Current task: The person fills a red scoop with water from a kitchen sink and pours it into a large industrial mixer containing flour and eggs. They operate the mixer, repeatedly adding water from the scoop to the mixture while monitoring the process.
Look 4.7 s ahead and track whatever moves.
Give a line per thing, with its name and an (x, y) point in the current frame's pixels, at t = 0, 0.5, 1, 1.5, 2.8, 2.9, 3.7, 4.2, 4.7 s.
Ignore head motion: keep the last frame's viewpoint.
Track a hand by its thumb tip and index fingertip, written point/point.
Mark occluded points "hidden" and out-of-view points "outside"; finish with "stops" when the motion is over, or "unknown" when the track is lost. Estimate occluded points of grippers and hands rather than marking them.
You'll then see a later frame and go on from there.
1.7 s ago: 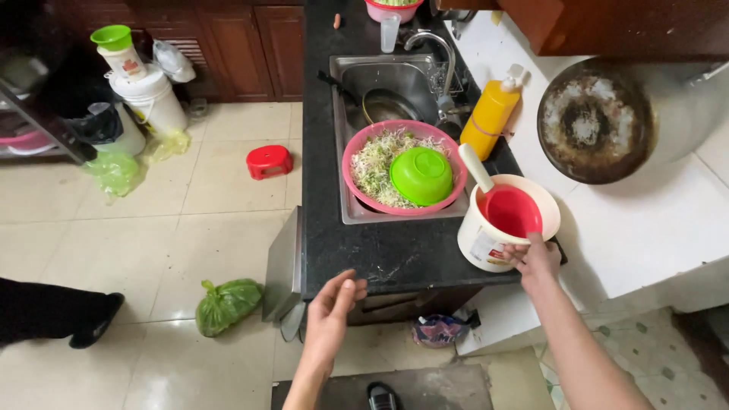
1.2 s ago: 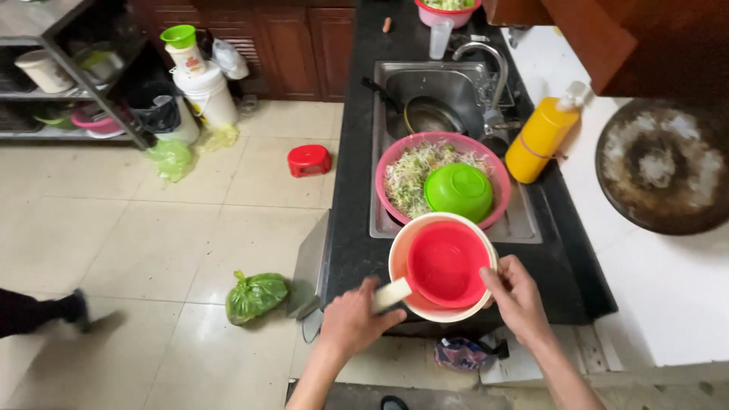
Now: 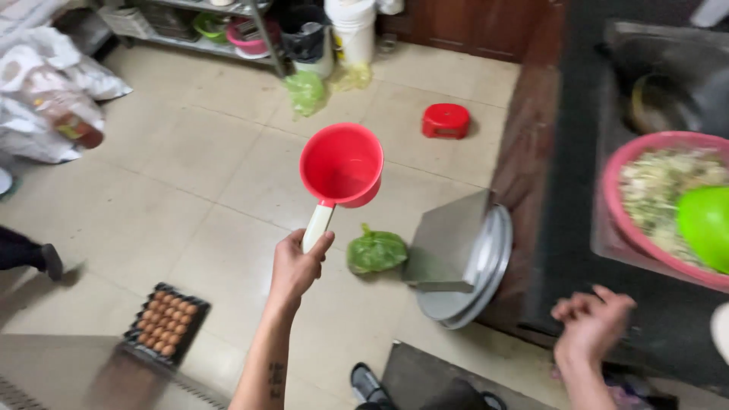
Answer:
red scoop with white handle: (341, 167) (216, 82) outside outside (723, 96) (719, 98) (725, 110) (702, 113) (699, 114)
left hand: (330, 233)/(322, 248) (219, 140)/(221, 153) (267, 27)/(260, 39) outside (682, 66)/(663, 75) (681, 68)/(663, 75) (690, 76)/(675, 85) (668, 80)/(659, 90) (665, 82)/(656, 91)
right hand: (633, 305)/(601, 294) (424, 159)/(421, 163) (389, 79)/(390, 83) (503, 61)/(508, 71) outside outside outside outside outside

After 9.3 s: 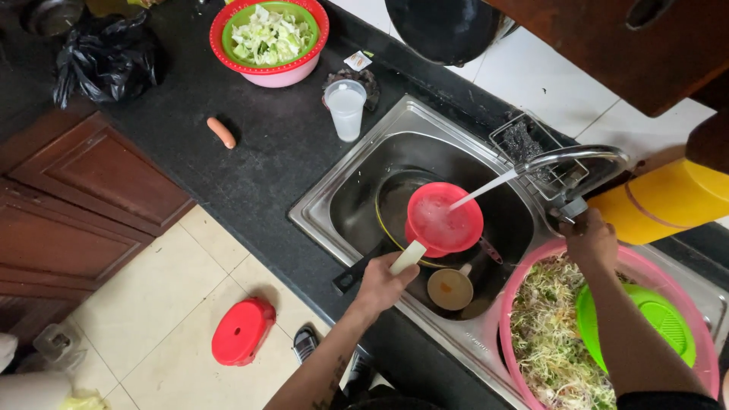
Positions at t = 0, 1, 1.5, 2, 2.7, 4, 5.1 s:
red scoop with white handle: (444, 219) (449, 215) (451, 213) (443, 222) (469, 337) outside outside
left hand: (416, 268)/(413, 260) (421, 264)/(418, 255) (422, 265)/(422, 257) (406, 273)/(400, 281) (389, 391)/(409, 369) outside outside
right hand: (563, 224)/(576, 223) (564, 219)/(566, 221) (566, 218)/(565, 219) (566, 247)/(560, 244) (416, 337)/(400, 342) outside outside

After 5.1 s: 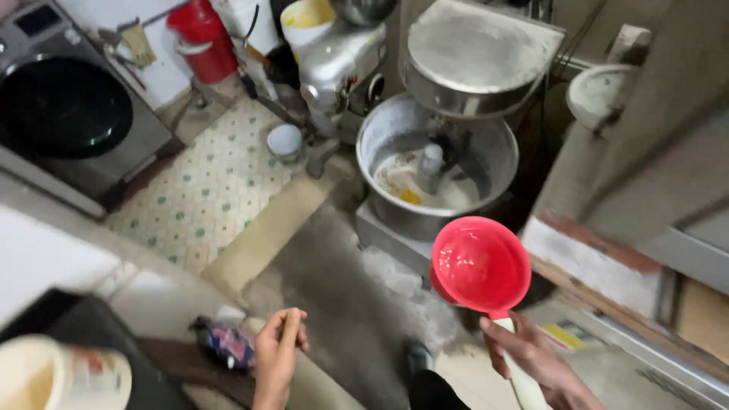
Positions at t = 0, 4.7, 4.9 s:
red scoop with white handle: (480, 266) (419, 176) (418, 165)
left hand: (294, 308)/(306, 315) (441, 51)/(462, 40) (439, 50)/(455, 38)
right hand: (480, 319)/(499, 338) (378, 179)/(382, 182) (375, 173)/(373, 181)

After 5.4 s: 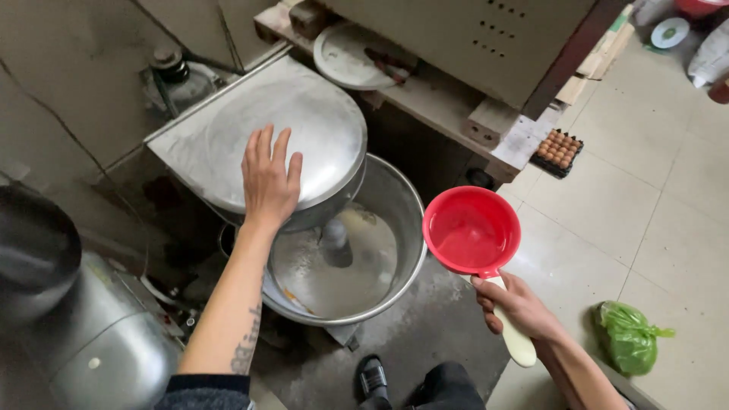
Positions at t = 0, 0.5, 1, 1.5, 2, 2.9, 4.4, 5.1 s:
red scoop with white handle: (472, 232) (462, 219) (455, 209) (452, 207) (451, 207) (445, 207) (464, 204) (450, 191)
right hand: (472, 280)/(478, 288) (464, 262)/(479, 280) (462, 251)/(473, 260) (458, 246)/(472, 255) (459, 246)/(476, 255) (454, 246)/(472, 256) (475, 246)/(493, 255) (461, 233)/(451, 234)

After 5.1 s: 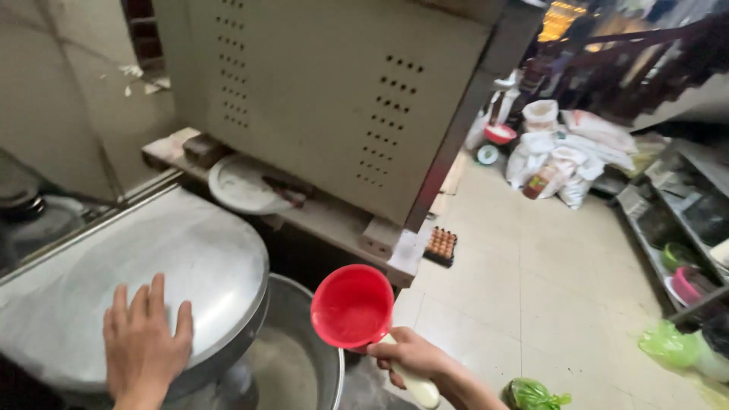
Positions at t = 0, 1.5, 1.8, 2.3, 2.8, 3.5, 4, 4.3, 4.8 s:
red scoop with white handle: (352, 307) (348, 288) (345, 288) (339, 287) (333, 289) (351, 290) (367, 290) (367, 287) (357, 292)
right hand: (369, 350)/(359, 354) (362, 323)/(376, 332) (361, 325)/(375, 334) (355, 323)/(371, 332) (353, 328)/(341, 334) (372, 333)/(376, 338) (389, 334)/(395, 342) (390, 332)/(404, 341) (381, 338)/(394, 344)

